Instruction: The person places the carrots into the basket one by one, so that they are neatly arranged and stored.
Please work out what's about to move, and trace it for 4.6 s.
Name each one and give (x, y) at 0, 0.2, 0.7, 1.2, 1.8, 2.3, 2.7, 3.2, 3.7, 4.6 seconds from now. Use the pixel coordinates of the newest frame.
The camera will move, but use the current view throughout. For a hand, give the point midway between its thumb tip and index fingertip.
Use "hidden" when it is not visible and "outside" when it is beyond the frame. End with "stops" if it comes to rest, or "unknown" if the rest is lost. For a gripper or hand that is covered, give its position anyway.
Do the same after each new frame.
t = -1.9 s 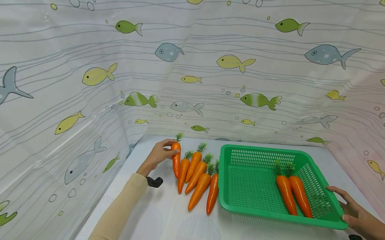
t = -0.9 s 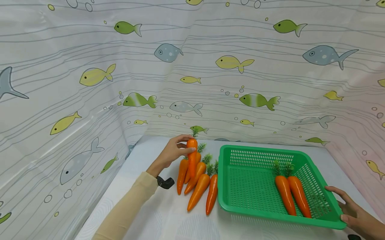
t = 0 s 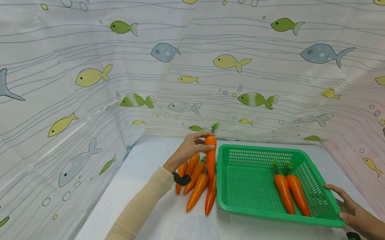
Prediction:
orange toy carrot: (211, 155) (216, 154) (230, 156) (244, 159) (254, 166) (263, 174) (269, 185) (270, 190) (273, 192) (269, 191)
left hand: (210, 142) (215, 141) (230, 143) (245, 146) (256, 154) (266, 162) (272, 173) (272, 179) (270, 178) (265, 158)

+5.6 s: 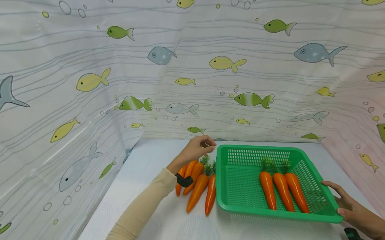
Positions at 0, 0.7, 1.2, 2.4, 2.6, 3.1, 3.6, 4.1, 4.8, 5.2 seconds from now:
orange toy carrot: (180, 180) (180, 180) (180, 180) (179, 177) (179, 176) (179, 172) (184, 167) (189, 164) (202, 161) (212, 160)
left hand: (212, 148) (184, 158) (177, 163) (182, 167) (181, 166) (180, 161) (184, 155) (189, 152) (202, 148) (212, 147)

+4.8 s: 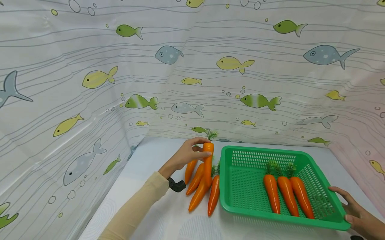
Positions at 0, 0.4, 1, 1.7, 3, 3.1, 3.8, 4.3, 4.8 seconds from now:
orange toy carrot: (208, 163) (218, 162) (235, 164) (248, 167) (254, 182) (255, 182) (262, 190) (259, 191) (257, 190)
left hand: (207, 149) (217, 148) (234, 150) (249, 153) (258, 170) (259, 171) (262, 176) (259, 180) (256, 179)

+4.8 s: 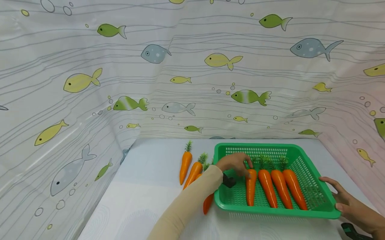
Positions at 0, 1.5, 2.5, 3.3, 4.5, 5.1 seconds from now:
left hand: (250, 175) (244, 161) (198, 153) (185, 156) (188, 157) (186, 152)

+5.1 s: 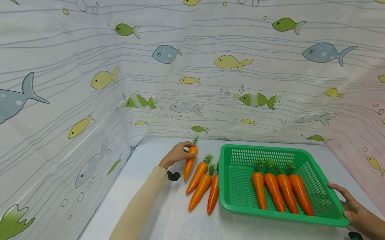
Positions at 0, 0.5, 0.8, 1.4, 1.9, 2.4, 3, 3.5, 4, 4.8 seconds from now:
orange toy carrot: (190, 162) (199, 159) (205, 158) (222, 161) (235, 164) (247, 171) (250, 175) (249, 184) (249, 188) (247, 187)
left hand: (192, 152) (201, 148) (207, 147) (223, 148) (237, 151) (248, 158) (252, 163) (250, 173) (246, 178) (244, 163)

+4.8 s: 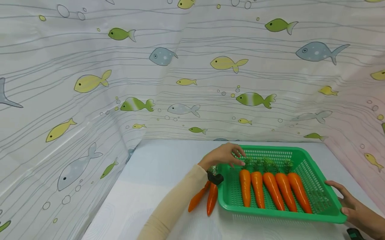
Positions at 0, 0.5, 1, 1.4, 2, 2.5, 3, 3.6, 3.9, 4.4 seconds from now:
left hand: (242, 162) (225, 156) (205, 158) (197, 164) (197, 168) (201, 169) (202, 170) (198, 164) (199, 161) (206, 157)

